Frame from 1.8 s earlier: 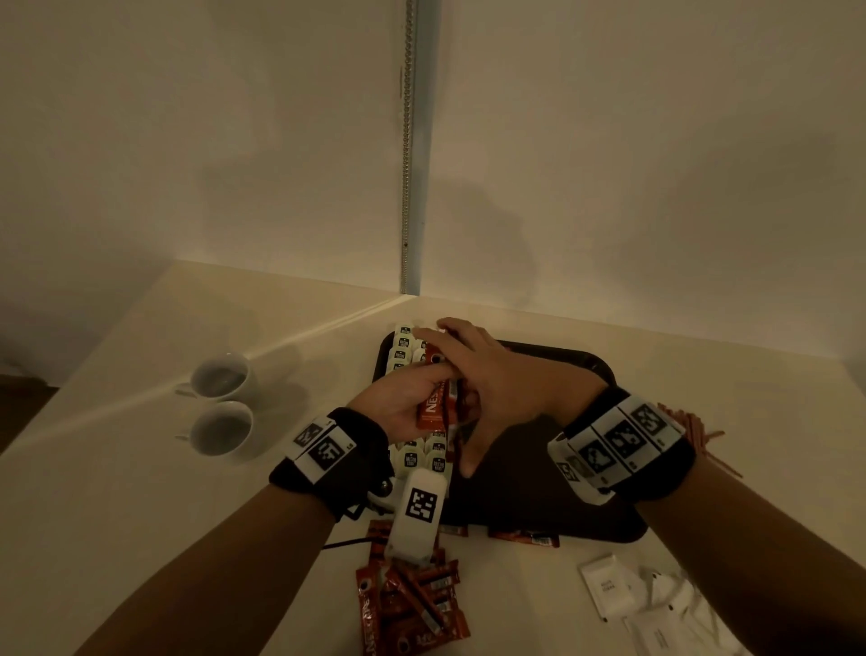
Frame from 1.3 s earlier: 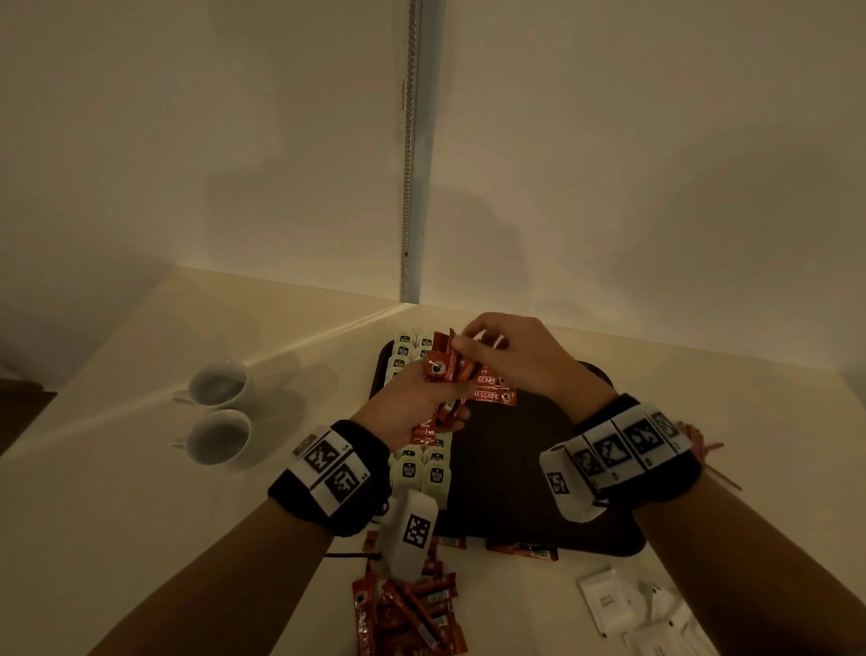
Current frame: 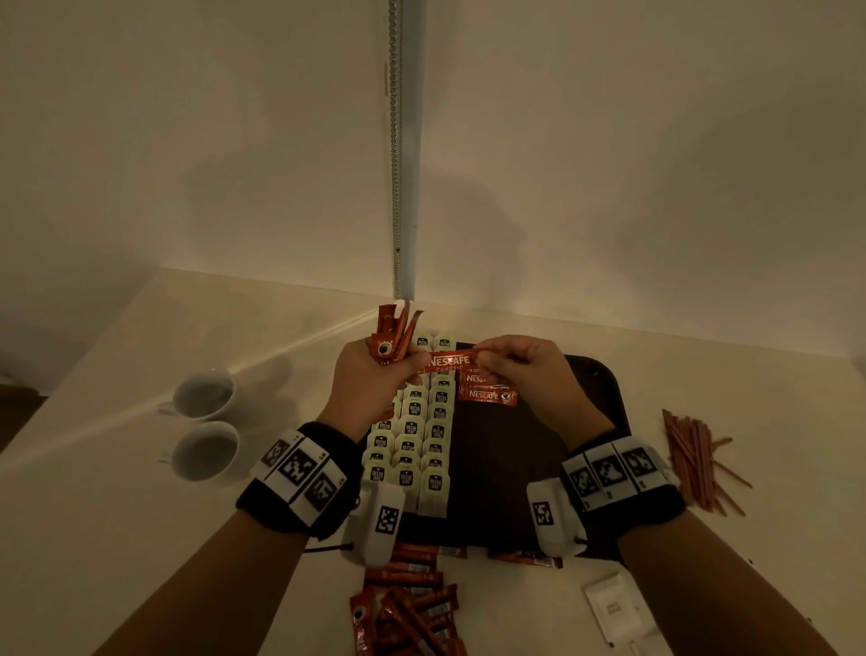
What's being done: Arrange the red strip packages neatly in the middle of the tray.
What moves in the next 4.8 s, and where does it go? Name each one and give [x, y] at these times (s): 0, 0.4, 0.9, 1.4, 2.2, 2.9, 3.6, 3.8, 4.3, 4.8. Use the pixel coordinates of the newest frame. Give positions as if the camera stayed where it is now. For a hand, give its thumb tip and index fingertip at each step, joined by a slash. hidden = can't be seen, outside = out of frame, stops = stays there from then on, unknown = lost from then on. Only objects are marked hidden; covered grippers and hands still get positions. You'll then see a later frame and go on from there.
bunch of red Nescafe sachets: [390, 346] [362, 374] [343, 388] [351, 388] [356, 356] [368, 348] [367, 350] [331, 366] [333, 376] [353, 383]
red Nescafe sachet: [451, 361] [495, 372] [485, 401] [483, 404] hidden hidden [485, 398] stops
red Nescafe sachet: hidden hidden hidden hidden [408, 353] [434, 367] [436, 374] [481, 373] [484, 409] [483, 410]
left hand: [424, 353]/[422, 353] [396, 364]/[389, 376] [374, 381]/[362, 390] [380, 376]/[373, 389] [398, 338]/[401, 363] [412, 370]/[410, 357] [403, 369]/[402, 361] [367, 366]/[358, 374] [347, 370]/[355, 377] [368, 378]/[383, 385]
right hand: [484, 357]/[476, 349] [528, 376]/[521, 369] [516, 404]/[515, 397] [513, 403]/[519, 395] [405, 373]/[398, 364] [428, 372]/[428, 357] [475, 370]/[465, 361] [514, 380]/[507, 369] [513, 414]/[511, 404] [513, 408]/[514, 399]

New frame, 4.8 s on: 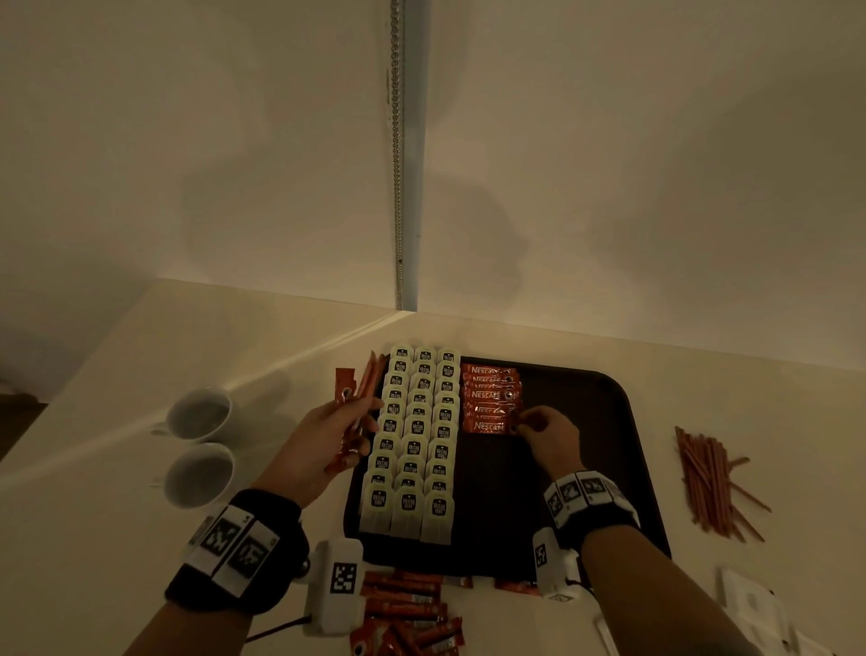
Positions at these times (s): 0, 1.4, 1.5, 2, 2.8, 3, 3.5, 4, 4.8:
bunch of red Nescafe sachets: [353, 406] [357, 367] [361, 366] [359, 366] [335, 406] [338, 403] [338, 399] [367, 372] [356, 374]
red Nescafe sachet: hidden [427, 376] [428, 381] [421, 383] [495, 443] [490, 435] stops
red Nescafe sachet: hidden hidden hidden [378, 353] [362, 387] [368, 386] [391, 392] [413, 392] [424, 396]
left hand: [369, 401]/[384, 407] [390, 369]/[395, 375] [403, 381]/[391, 384] [396, 378]/[392, 375] [356, 404]/[362, 404] [359, 402]/[364, 399] [379, 403]/[371, 400] [414, 395]/[403, 385] [398, 385]/[390, 387]
right hand: [520, 426]/[521, 415] [446, 375]/[441, 365] [429, 379]/[437, 368] [444, 381]/[434, 373] [532, 445]/[524, 437] [522, 439]/[519, 431] [524, 435]/[524, 427] [439, 384]/[435, 370] [455, 394]/[438, 381]

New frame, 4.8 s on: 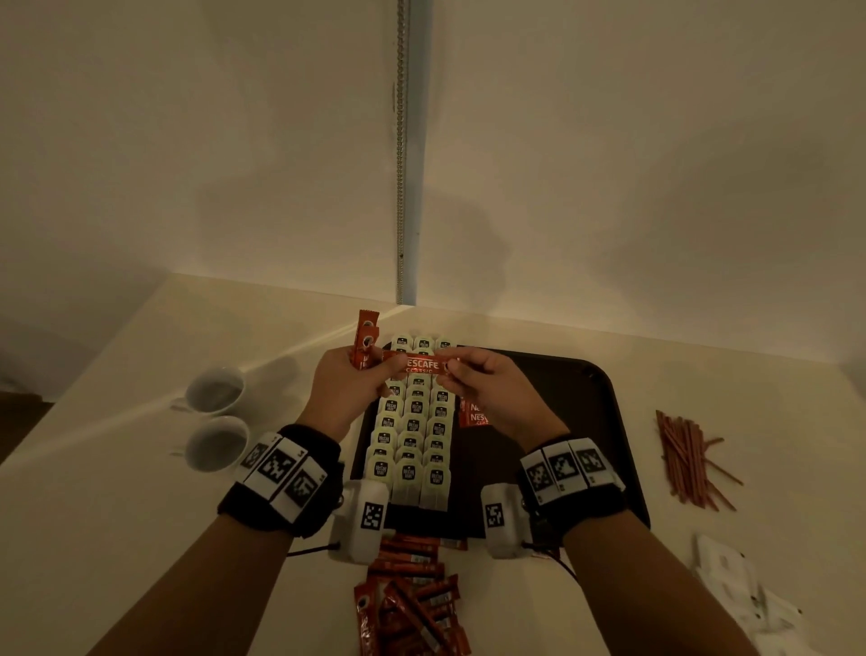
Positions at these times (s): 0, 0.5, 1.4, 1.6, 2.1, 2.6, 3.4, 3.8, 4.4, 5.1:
bunch of red Nescafe sachets: [364, 346] [342, 371] [342, 394] [353, 391] hidden hidden hidden hidden hidden hidden
red Nescafe sachet: [425, 364] [478, 378] [483, 419] stops
red Nescafe sachet: hidden hidden hidden hidden [412, 388] [419, 375] [422, 384] [474, 401] [482, 432] [483, 433]
red Nescafe sachet: hidden hidden hidden hidden [364, 365] [359, 346] [366, 357] [359, 370] [366, 378] [400, 377]
left hand: [402, 355]/[394, 360] [375, 366]/[369, 379] [346, 402]/[349, 400] [364, 397]/[371, 395] [401, 390]/[402, 385] [404, 383]/[399, 369] [406, 382]/[401, 383] [349, 368]/[372, 391] [340, 386]/[375, 383] [384, 398]/[383, 386]
right hand: [452, 366]/[437, 355] [510, 385]/[501, 376] [511, 422]/[509, 413] [514, 424]/[514, 412] [481, 370]/[479, 365] [436, 376]/[431, 367] [463, 390]/[451, 383] [510, 410]/[503, 401] [512, 430]/[510, 422] [513, 432]/[518, 424]

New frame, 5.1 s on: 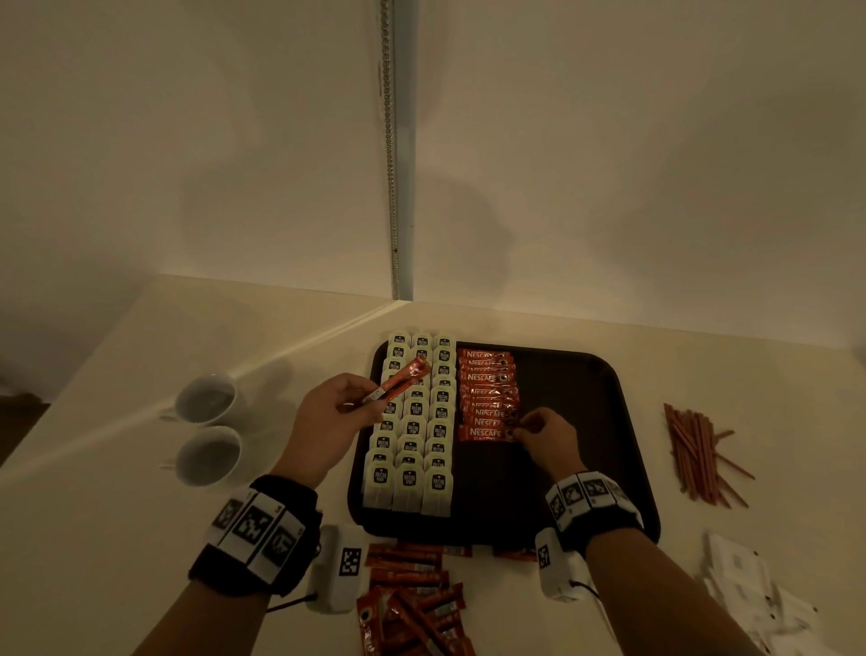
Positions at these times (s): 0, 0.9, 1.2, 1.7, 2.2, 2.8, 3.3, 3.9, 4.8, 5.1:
red Nescafe sachet: [396, 381] [416, 378] [425, 386] [433, 372] [486, 448] stops
bundle of red Nescafe sachets: [415, 606] [415, 606] [415, 606] [415, 606] [415, 606] [415, 606] [415, 606] [407, 608] [403, 544] [372, 425]
left hand: [381, 405]/[379, 393] [415, 380]/[414, 369] [408, 386]/[405, 380] [408, 375]/[403, 364] [258, 532]/[272, 524] [204, 600]/[222, 592] [205, 626]/[226, 622] outside [216, 621]/[234, 617] [347, 452]/[364, 435]
right hand: [517, 431]/[522, 422] [432, 387]/[423, 373] [441, 383]/[433, 370] [473, 370]/[461, 362] [513, 455]/[512, 445] [511, 441]/[519, 430] [410, 601]/[408, 553] outside/[397, 587] [401, 572]/[398, 532] [348, 451]/[352, 411]

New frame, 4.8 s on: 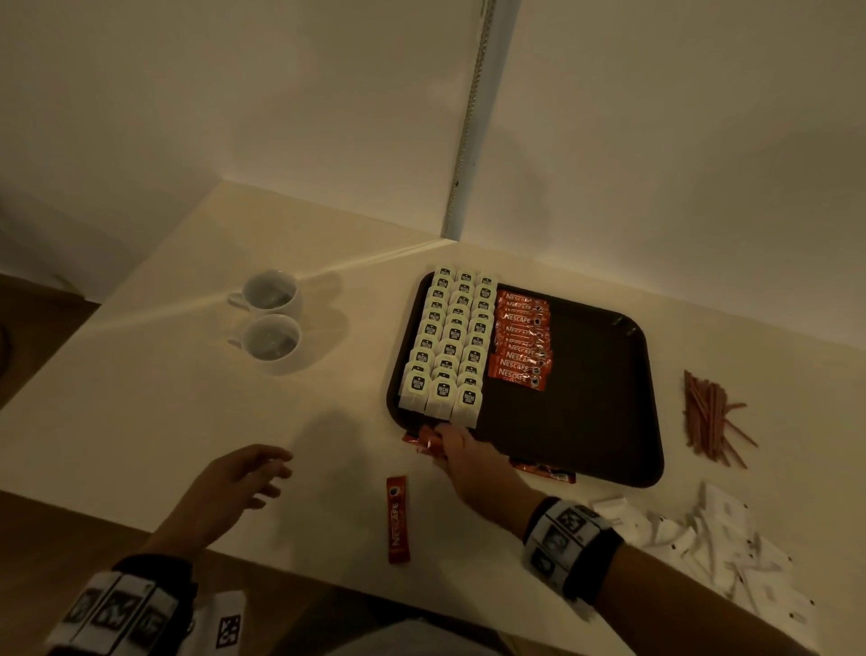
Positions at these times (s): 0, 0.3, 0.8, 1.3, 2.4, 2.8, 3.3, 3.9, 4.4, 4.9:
bundle of red Nescafe sachets: [433, 441] [429, 323] [462, 309] [482, 316] [459, 252] [460, 248] [445, 244] [412, 305] [416, 310] [444, 313]
red Nescafe sachet: hidden hidden hidden hidden [530, 250] [525, 252] [515, 255] [520, 377] [518, 371] [528, 367]
left hand: [278, 461]/[293, 462] [418, 328]/[424, 328] [475, 292]/[492, 302] [504, 318]/[510, 317] [497, 260]/[490, 262] [496, 263]/[490, 264] [473, 251]/[472, 258] [434, 292]/[430, 299] [431, 292]/[436, 300] [456, 304]/[466, 300]
right hand: [434, 456]/[433, 427] [413, 335]/[416, 306] [445, 356]/[471, 245] [469, 318]/[461, 272] [512, 271]/[515, 256] [513, 271]/[517, 261] [541, 279]/[531, 270] [543, 387]/[540, 380] [541, 380]/[543, 373] [527, 328]/[528, 326]

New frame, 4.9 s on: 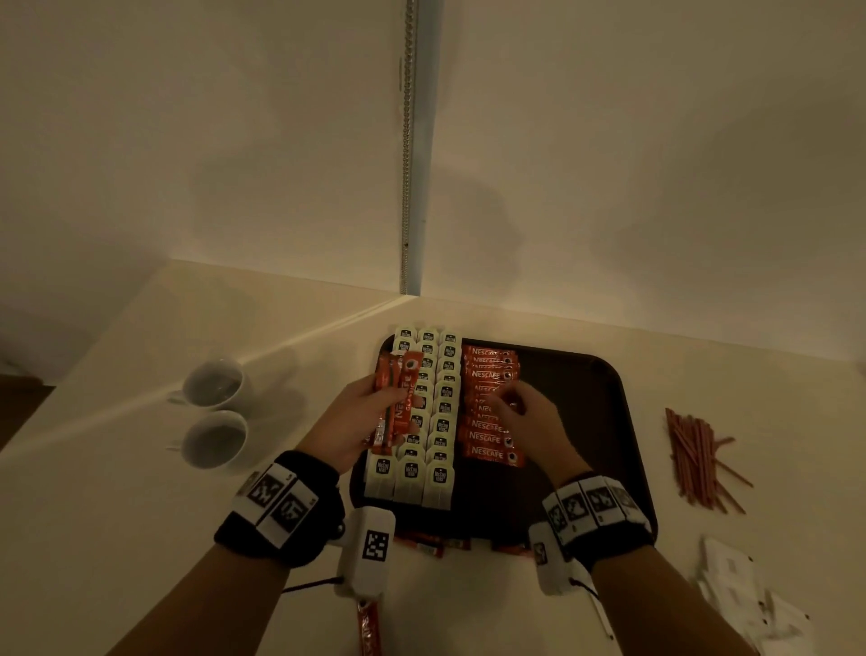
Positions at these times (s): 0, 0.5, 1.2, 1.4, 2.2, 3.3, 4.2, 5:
bundle of red Nescafe sachets: [392, 402] [383, 354] [370, 347] [362, 350] [328, 399] [388, 370] [379, 353] [389, 356]
red Nescafe sachet: hidden [431, 366] [432, 363] [426, 365] [489, 458] stops
red Nescafe sachet: hidden hidden hidden hidden hidden [427, 388] [443, 377] [443, 382]
left hand: [405, 390]/[416, 382] [418, 370]/[413, 365] [403, 350]/[403, 351] [397, 350]/[397, 349] [346, 388]/[352, 394] [417, 396]/[411, 391] [412, 374]/[410, 355] [419, 372]/[413, 372]
right hand: [489, 398]/[491, 395] [451, 370]/[450, 358] [456, 356]/[448, 349] [466, 360]/[459, 351] [521, 459]/[516, 450] [482, 380]/[481, 390] [450, 389]/[445, 357] [475, 385]/[467, 374]

